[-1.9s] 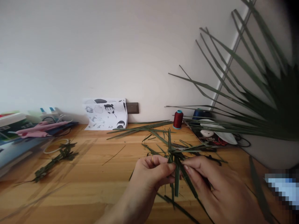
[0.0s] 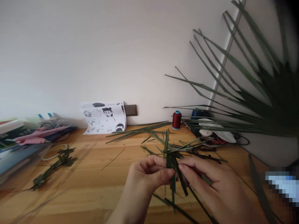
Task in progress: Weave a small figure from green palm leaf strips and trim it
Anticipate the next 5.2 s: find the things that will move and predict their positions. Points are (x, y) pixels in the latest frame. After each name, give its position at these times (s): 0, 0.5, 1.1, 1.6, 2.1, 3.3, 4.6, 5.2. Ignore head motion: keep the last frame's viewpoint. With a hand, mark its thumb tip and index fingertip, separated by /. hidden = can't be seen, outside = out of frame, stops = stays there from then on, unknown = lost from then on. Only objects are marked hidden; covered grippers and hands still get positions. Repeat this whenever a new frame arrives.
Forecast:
left hand: (176, 171)/(173, 170) (178, 171)/(171, 169) (176, 171)/(167, 172) (175, 170)/(167, 171) (174, 172)/(167, 170) (173, 169)/(166, 170) (174, 167)/(166, 163) (173, 165)/(166, 161)
right hand: (185, 167)/(178, 172) (182, 166)/(174, 166) (185, 168)/(184, 179) (187, 169)/(183, 179) (188, 168)/(185, 179) (187, 172)/(184, 184) (180, 164)/(177, 173) (181, 164)/(176, 170)

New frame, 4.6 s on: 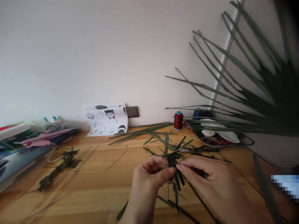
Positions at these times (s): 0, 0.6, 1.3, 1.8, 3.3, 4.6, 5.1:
left hand: (177, 168)/(169, 164) (176, 166)/(169, 162) (170, 161)/(172, 164) (171, 161)/(172, 165) (170, 161)/(172, 166) (175, 166)/(172, 164) (177, 169)/(175, 166)
right hand: (182, 165)/(180, 174) (184, 165)/(179, 171) (182, 163)/(177, 165) (182, 161)/(175, 161) (184, 166)/(179, 170) (183, 167)/(179, 169) (182, 168)/(177, 171)

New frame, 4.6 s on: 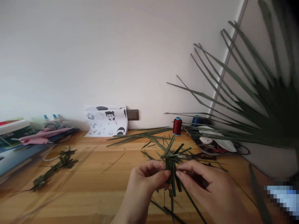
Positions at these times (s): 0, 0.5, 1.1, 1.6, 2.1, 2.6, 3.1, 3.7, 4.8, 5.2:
woven palm leaf figure: (171, 167) (169, 167) (165, 168) (151, 156) (171, 173) (173, 178) (175, 178) (174, 178) (177, 180) (176, 180)
left hand: (172, 171)/(169, 169) (174, 174)/(172, 171) (167, 166)/(161, 154) (156, 153)/(152, 152) (174, 171)/(169, 172) (177, 175)/(177, 178) (182, 172)/(177, 176) (182, 171)/(177, 176) (184, 179)/(183, 177) (181, 177)/(178, 178)
right hand: (180, 172)/(176, 175) (179, 173)/(174, 176) (173, 177)/(165, 177) (181, 170)/(174, 170) (178, 168)/(173, 169) (179, 161)/(180, 170) (178, 160)/(185, 170) (179, 159)/(185, 171) (178, 161)/(181, 171) (177, 159)/(181, 172)

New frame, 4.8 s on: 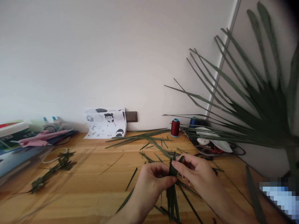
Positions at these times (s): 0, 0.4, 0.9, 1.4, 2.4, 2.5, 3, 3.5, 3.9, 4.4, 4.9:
woven palm leaf figure: (172, 179) (172, 179) (143, 152) (139, 151) (133, 143) (121, 138) (122, 138) (122, 142) (125, 143) (125, 147) (141, 162)
thin palm leaf fiber: (112, 164) (112, 164) hidden hidden hidden hidden hidden (141, 158) (146, 169) (142, 175) (134, 189)
left hand: (178, 178)/(178, 176) (176, 176)/(174, 177) (147, 149)/(146, 146) (146, 150)/(145, 145) (134, 141)/(134, 135) (123, 136)/(124, 130) (122, 135)/(123, 130) (125, 136)/(127, 132) (126, 137)/(128, 135) (129, 139)/(130, 136) (145, 146)/(146, 148)
right hand: (173, 161)/(176, 170) (173, 159)/(176, 171) (185, 148)/(185, 150) (181, 159)/(180, 159) (170, 162)/(168, 164) (160, 156)/(160, 157) unknown

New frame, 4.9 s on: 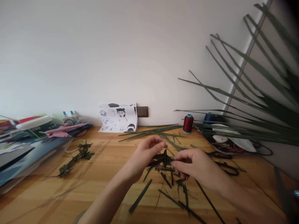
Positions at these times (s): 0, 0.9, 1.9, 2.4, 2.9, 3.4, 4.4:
woven palm leaf figure: (161, 158) (152, 139) (173, 153) (177, 160) (178, 161) (171, 154) (172, 157)
thin palm leaf fiber: (162, 185) (133, 153) (150, 157) (150, 163) (148, 165) (148, 163) (150, 160)
left hand: (164, 142)/(165, 143) (157, 140)/(155, 138) (179, 157)/(174, 151) (183, 161)/(178, 157) (182, 160)/(180, 157) (176, 155)/(175, 151) (177, 155)/(175, 152)
right hand: (170, 162)/(172, 169) (183, 153)/(179, 151) (186, 156)/(181, 155) (188, 160)/(180, 159) (192, 162)/(184, 160) (210, 134)/(207, 134) (195, 155)/(184, 151)

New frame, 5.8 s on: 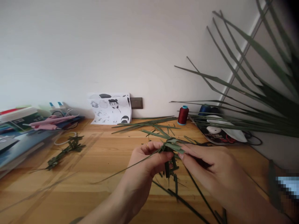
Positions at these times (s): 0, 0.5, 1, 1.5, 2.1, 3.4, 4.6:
woven palm leaf figure: (169, 151) (171, 153) (171, 152) (172, 153) (173, 152) (173, 150) (176, 148)
thin palm leaf fiber: (128, 167) (128, 164) (133, 155) (137, 153) (134, 154) (133, 149) (136, 150)
left hand: (173, 153)/(168, 150) (173, 156)/(170, 151) (175, 155)/(175, 149) (176, 156)/(176, 149) (177, 156)/(176, 152) (177, 154)/(178, 155) (175, 152)/(178, 154)
right hand: (183, 154)/(171, 151) (185, 157)/(179, 166) (187, 157)/(174, 155) (186, 156)/(179, 159) (187, 157)/(175, 158) (184, 155)/(181, 162) (185, 151)/(188, 162)

